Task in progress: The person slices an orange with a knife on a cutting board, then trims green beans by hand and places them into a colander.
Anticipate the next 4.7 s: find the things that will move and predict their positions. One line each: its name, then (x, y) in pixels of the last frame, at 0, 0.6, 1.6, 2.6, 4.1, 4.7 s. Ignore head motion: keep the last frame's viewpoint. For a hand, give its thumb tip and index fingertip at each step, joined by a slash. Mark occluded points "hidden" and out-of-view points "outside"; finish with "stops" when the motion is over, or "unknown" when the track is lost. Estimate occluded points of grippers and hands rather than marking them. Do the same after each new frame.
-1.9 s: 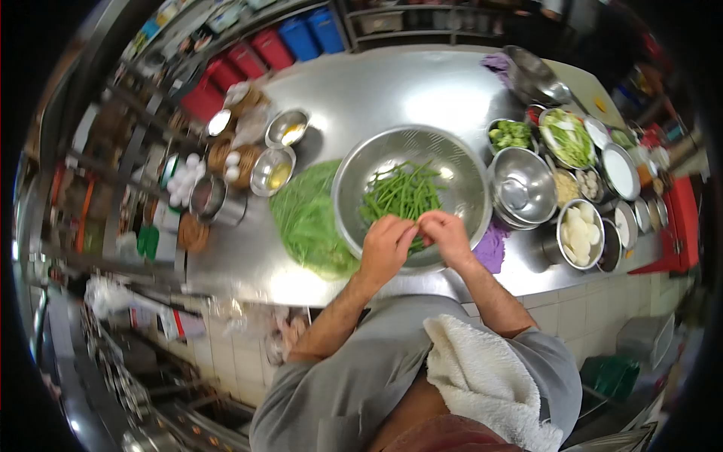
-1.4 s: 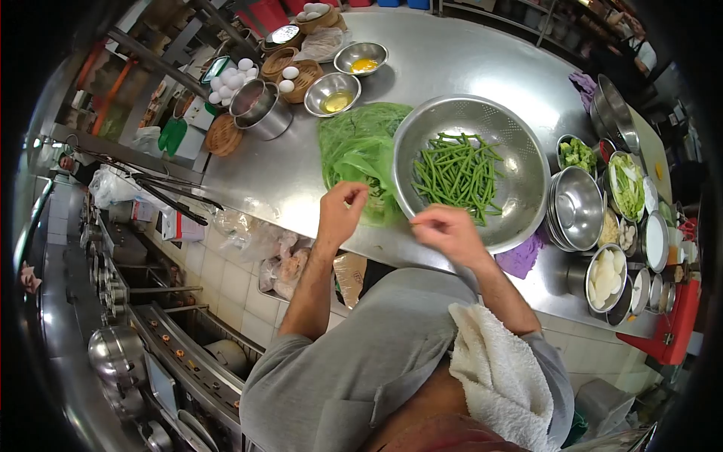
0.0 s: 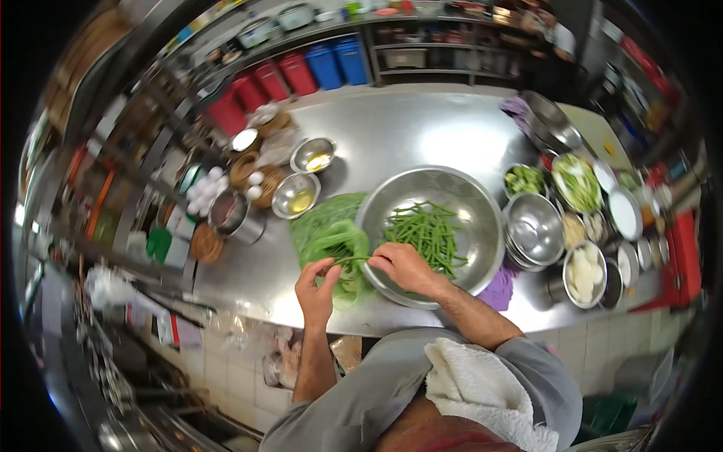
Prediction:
green bean: (351, 260) (407, 255) (419, 252) (420, 254) hidden hidden
left hand: (337, 265)/(331, 258) (409, 259)/(411, 253) (412, 237)/(411, 232) (416, 256)/(418, 251) (347, 274)/(350, 267) (333, 249)/(335, 242)
right hand: (375, 257)/(377, 255) (416, 263)/(416, 240) (432, 252)/(425, 256) (429, 255)/(425, 254) (392, 287)/(391, 294) (339, 267)/(336, 263)

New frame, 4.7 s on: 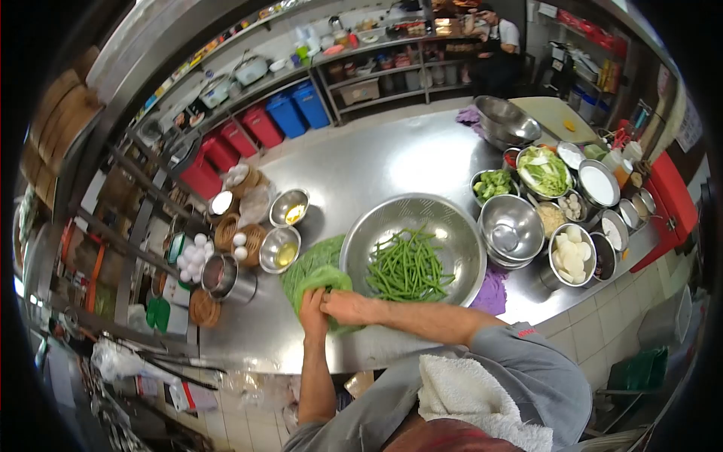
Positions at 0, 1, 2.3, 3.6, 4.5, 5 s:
green bean: hidden (401, 278) (415, 292) (340, 279) hidden hidden
left hand: (324, 294)/(324, 287) (400, 284)/(401, 280) (412, 292)/(413, 286) (323, 290)/(316, 283) (318, 308)/(305, 292) (318, 306)/(313, 297)
right hand: (333, 310)/(329, 306) (402, 280)/(403, 284) (423, 290)/(422, 290) (351, 342)/(349, 341) (321, 293)/(317, 287) (320, 300)/(317, 293)

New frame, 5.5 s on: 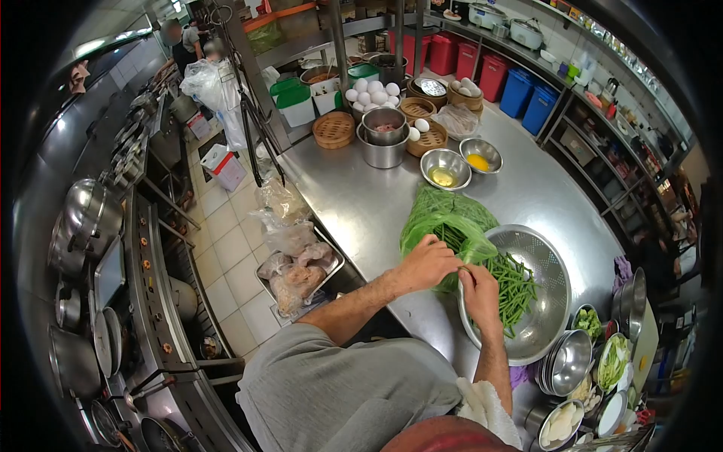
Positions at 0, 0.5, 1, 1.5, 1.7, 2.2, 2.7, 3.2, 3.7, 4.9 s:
green bean: (462, 268) (460, 290) (466, 286) (477, 293) (480, 296) (488, 301) (499, 309) (512, 301) hidden hidden
left hand: (454, 267)/(460, 260) (449, 288)/(452, 282) (462, 290)/(464, 282) (478, 287)/(479, 280) (489, 272)/(489, 265) (477, 287)/(479, 279) (492, 307)/(492, 305) (516, 295)/(519, 288) (430, 255)/(438, 246) (457, 274)/(464, 266)
right hand: (466, 270)/(466, 267) (467, 289)/(465, 288) (473, 286)/(469, 284) (485, 284)/(477, 285) (488, 285)/(480, 284) (493, 305)/(489, 303) (501, 310)/(501, 306) (529, 318)/(522, 318) (435, 260)/(430, 264) (457, 268)/(454, 265)

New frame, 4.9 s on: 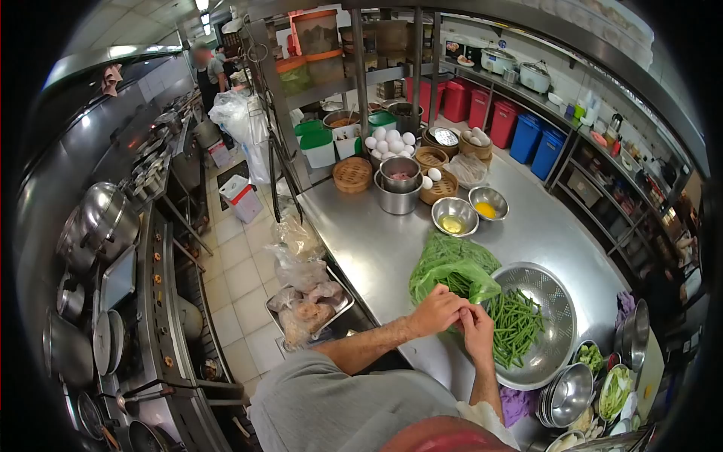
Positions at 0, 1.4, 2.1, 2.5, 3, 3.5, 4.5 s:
green bean: (465, 307) (504, 314) (513, 329) (510, 320) (512, 328) (514, 333) hidden
left hand: (462, 311)/(468, 303) (498, 315)/(498, 312) (512, 329)/(513, 326) (509, 299)/(508, 297) (509, 327)/(511, 322) (510, 333)/(514, 330) (448, 289)/(455, 279)
right hand: (462, 305)/(459, 303) (509, 312)/(508, 309) (516, 328)/(511, 328) (519, 330)/(513, 328) (518, 327)/(514, 322) (517, 336)/(518, 331) (446, 297)/(446, 296)

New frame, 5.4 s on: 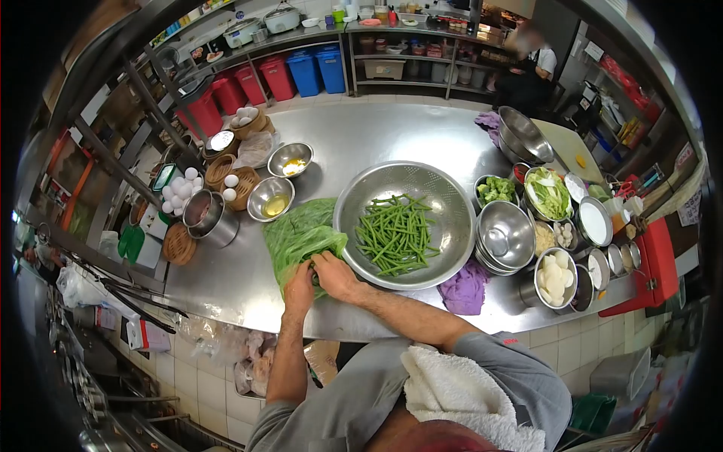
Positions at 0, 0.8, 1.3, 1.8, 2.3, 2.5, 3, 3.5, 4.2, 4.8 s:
green bean: hidden (342, 261) (352, 262) (376, 254) (380, 249) (376, 251) (362, 249) (393, 246) hidden hidden
left hand: (312, 270)/(308, 256) (333, 262)/(333, 255) (343, 265)/(345, 255) (368, 259)/(373, 250) (377, 252)/(377, 244) (370, 245)/(368, 238) (349, 234)/(341, 231) (386, 249)/(388, 243) (389, 223)/(386, 211) (322, 296)/(315, 284)
right hand: (321, 270)/(317, 260) (352, 263)/(355, 260) (363, 266)/(365, 265) (380, 259)/(383, 260) (384, 245)/(379, 255) (383, 253)/(378, 259) (390, 257)/(384, 263) (399, 247)/(397, 245) (409, 253)/(402, 257) (324, 260)/(320, 252)

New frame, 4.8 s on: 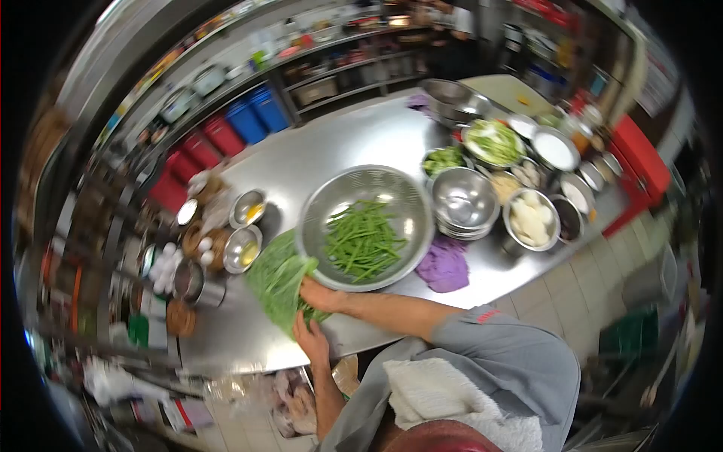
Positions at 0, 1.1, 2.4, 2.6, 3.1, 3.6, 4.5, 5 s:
green bean: hidden hidden (337, 303) (360, 288) (372, 257) (344, 257) (362, 274) hidden
left hand: (312, 320)/(302, 310) (301, 308)/(298, 304) (325, 311)/(326, 306) (365, 295)/(362, 286) (379, 262)/(377, 259) (329, 249)/(322, 246) (360, 278)/(358, 274) (325, 256)/(317, 245)
right hand: (303, 286)/(298, 280) (316, 310)/(310, 301) (357, 306)/(359, 301) (372, 293)/(374, 287) (381, 258)/(382, 260) (362, 250)/(361, 257) (366, 276)/(363, 274) (365, 306)/(359, 304)

